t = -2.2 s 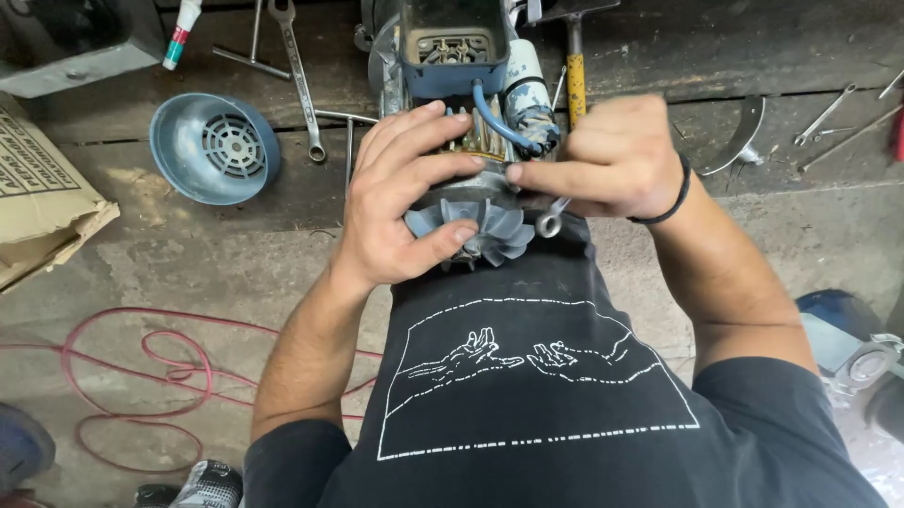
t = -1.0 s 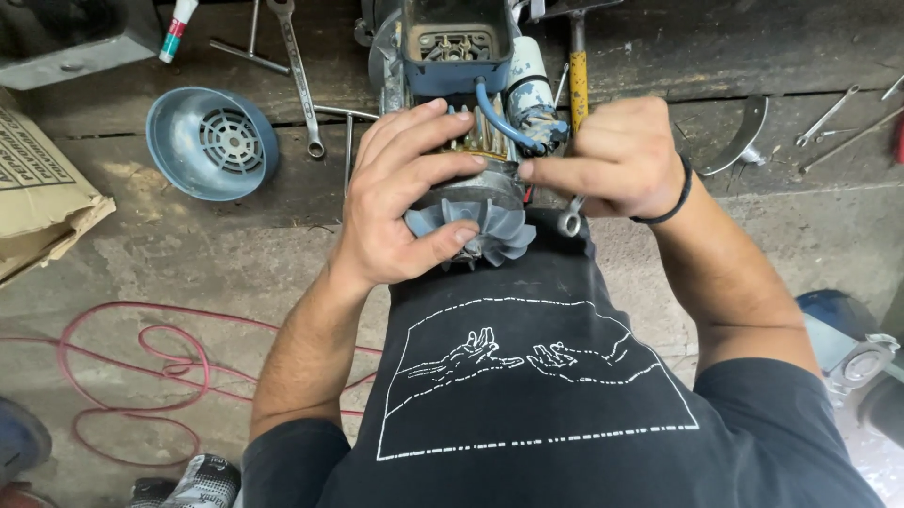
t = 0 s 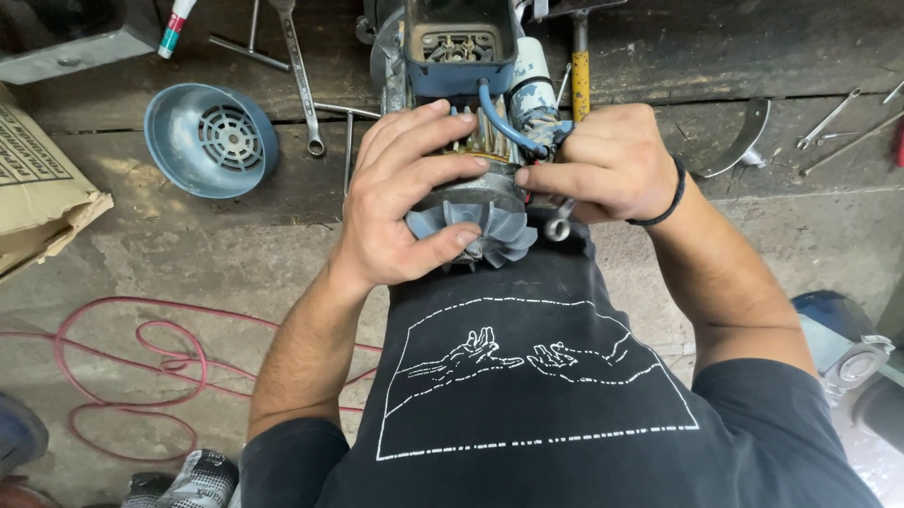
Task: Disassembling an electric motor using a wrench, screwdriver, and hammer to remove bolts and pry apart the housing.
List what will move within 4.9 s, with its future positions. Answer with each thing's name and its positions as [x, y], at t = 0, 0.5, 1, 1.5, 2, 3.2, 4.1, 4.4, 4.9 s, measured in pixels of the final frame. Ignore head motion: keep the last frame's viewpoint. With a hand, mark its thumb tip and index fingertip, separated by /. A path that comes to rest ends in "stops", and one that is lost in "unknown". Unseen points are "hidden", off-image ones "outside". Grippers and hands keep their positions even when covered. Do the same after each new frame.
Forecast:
small silver combination wrench: [568, 206] [568, 207] [560, 220] [594, 193] [634, 176] hidden hidden hidden hidden
small metal bolt: hidden hidden hidden [530, 170] hidden [421, 172] hidden hidden hidden
left hand: [475, 233]/[481, 164] [474, 231]/[480, 163] [471, 230]/[477, 161] [474, 231]/[480, 163] [476, 227]/[474, 159] [413, 186]/[417, 174] [146, 68]/[143, 61] outside outside
right hand: [551, 201]/[521, 173] [561, 210]/[529, 177] [549, 213]/[508, 180] [532, 188]/[541, 172] [607, 173]/[603, 170] [409, 151]/[401, 139] [555, 193]/[572, 196] [559, 192]/[576, 192] [555, 227]/[568, 228]

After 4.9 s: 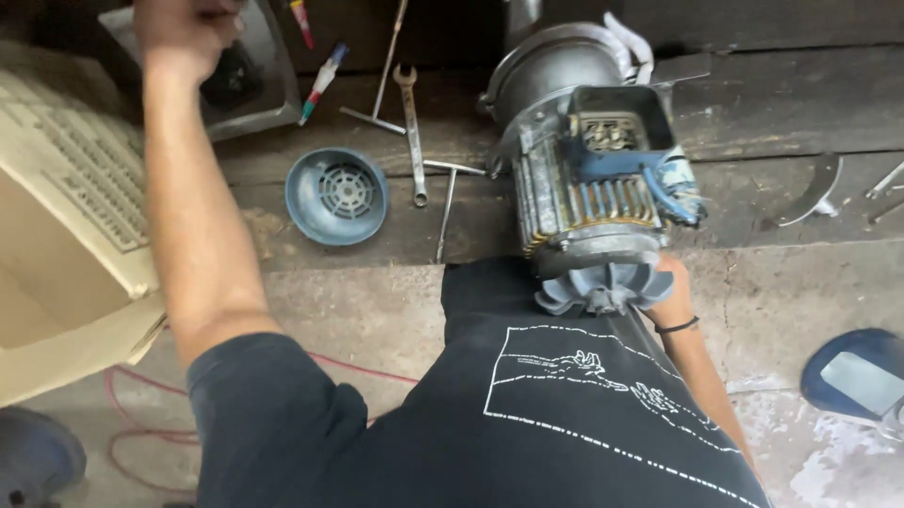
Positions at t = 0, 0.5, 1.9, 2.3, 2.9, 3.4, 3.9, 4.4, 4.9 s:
small silver combination wrench: hidden [753, 211] [554, 188] [493, 198] [584, 210] [618, 203] [637, 211] [441, 265] [706, 231]
right hand: [632, 272]/[645, 273] [735, 214]/[721, 224] [548, 221]/[553, 205] [494, 231]/[537, 213] [553, 236]/[561, 228] [597, 220]/[592, 213] [631, 222]/[624, 219] [476, 260]/[487, 246] [669, 256]/[664, 239]

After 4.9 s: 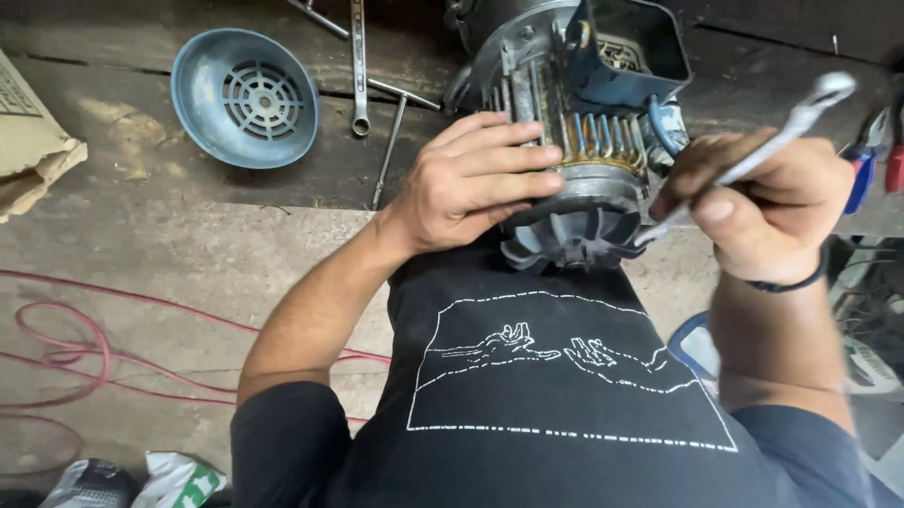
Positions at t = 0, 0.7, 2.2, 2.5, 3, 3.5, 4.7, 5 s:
small silver combination wrench: [737, 169] [652, 133] [669, 130] [705, 150] [700, 150] [683, 152] [640, 138] [655, 144]
left hand: [534, 196]/[554, 180] [528, 186]/[550, 137] [529, 190]/[562, 174] [520, 193]/[549, 173] [512, 235]/[555, 181] [523, 210]/[557, 177] [522, 185]/[551, 153] [522, 186]/[554, 153]
right hand: [694, 195]/[679, 179] [615, 163]/[654, 138] [652, 160]/[666, 121] [690, 173]/[701, 141] [684, 174]/[693, 137] [671, 175]/[682, 135] [615, 166]/[653, 113] [626, 167]/[678, 115]

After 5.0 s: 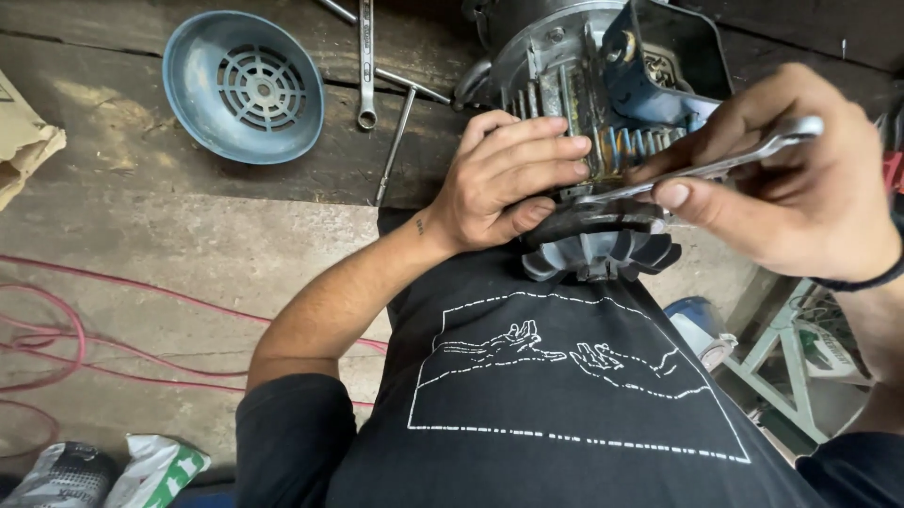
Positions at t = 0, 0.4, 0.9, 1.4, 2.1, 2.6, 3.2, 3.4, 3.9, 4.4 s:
small silver combination wrench: [695, 171] [577, 147] [647, 135] [633, 148] [675, 142] [463, 219] [603, 150] [625, 143] [442, 240] [647, 143]
left hand: [550, 204]/[582, 169] [545, 205]/[567, 180] [537, 203]/[582, 168] [539, 204]/[574, 167] [537, 200]/[581, 166] [522, 222]/[558, 149] [539, 198]/[569, 164] [535, 206]/[571, 175] [540, 199]/[562, 148] [532, 203]/[573, 170]
right hand: [661, 191]/[722, 142] [582, 192]/[586, 129] [615, 174]/[651, 114] [602, 179]/[632, 148] [646, 157]/[694, 123] [518, 212]/[519, 207] [597, 176]/[612, 129] [613, 165]/[639, 129] [504, 224]/[500, 233] [622, 166]/[643, 139]

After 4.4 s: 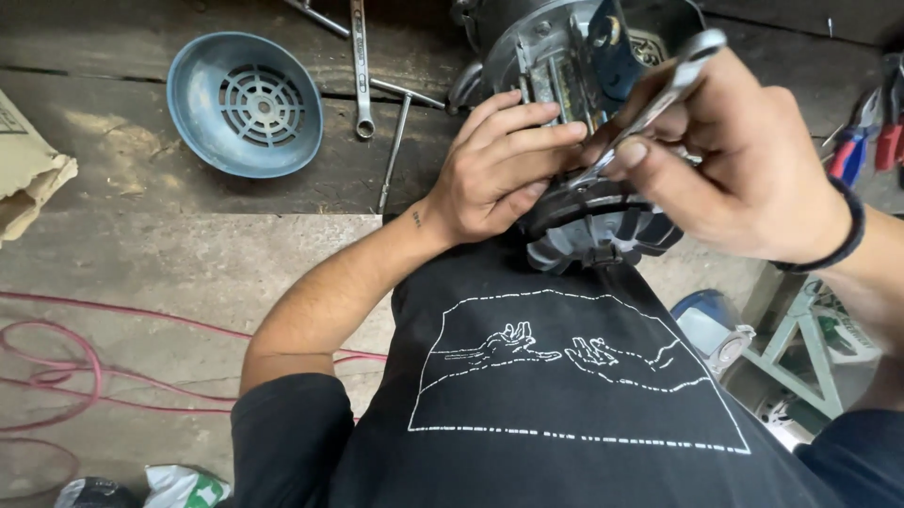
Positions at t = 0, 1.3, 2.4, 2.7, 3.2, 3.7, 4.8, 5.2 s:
small silver combination wrench: [643, 120] [468, 196] [495, 181] [683, 149] [605, 213] [591, 179] [588, 150] [592, 162]
left hand: [535, 190]/[573, 157] [534, 182]/[555, 151] [533, 195]/[550, 145] [538, 188]/[578, 155] [528, 191]/[573, 155] [542, 185]/[561, 159] [540, 179]/[561, 151] [540, 175]/[561, 149]
right hand: [621, 144]/[639, 116] [525, 190]/[519, 190] [546, 182]/[529, 176] [642, 192]/[680, 154] [604, 221]/[558, 200] [611, 205]/[572, 181] [594, 174]/[570, 175] [585, 165]/[567, 174]

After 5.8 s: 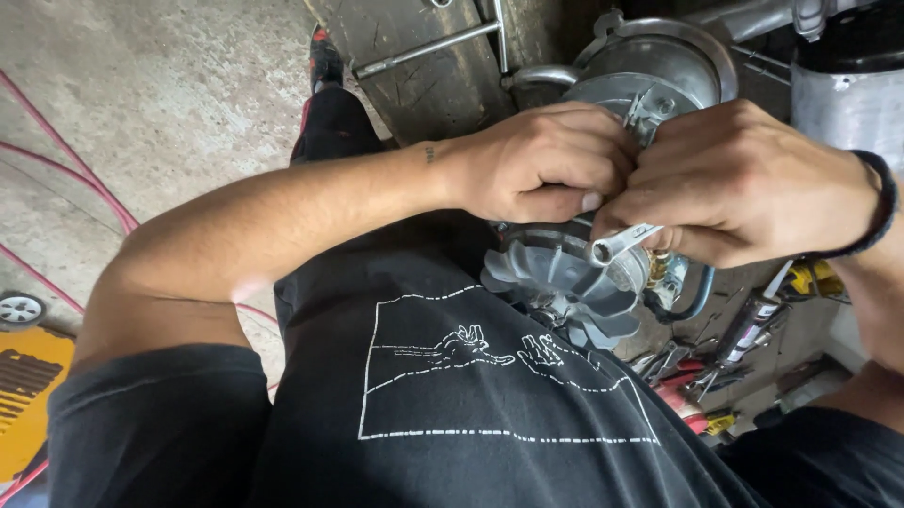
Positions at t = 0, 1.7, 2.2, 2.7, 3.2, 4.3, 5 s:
small silver combination wrench: [644, 230] [675, 5] [523, 184] [442, 280] [391, 340] [430, 208] [449, 217]
left hand: [602, 205]/[611, 207] [608, 204]/[655, 206] [346, 78]/[379, 61] [410, 174]/[435, 174] [491, 242]/[504, 225] [501, 205]/[604, 194] [506, 197]/[599, 191]
right hand: [634, 237]/[606, 230] [634, 49]/[664, 17] unknown

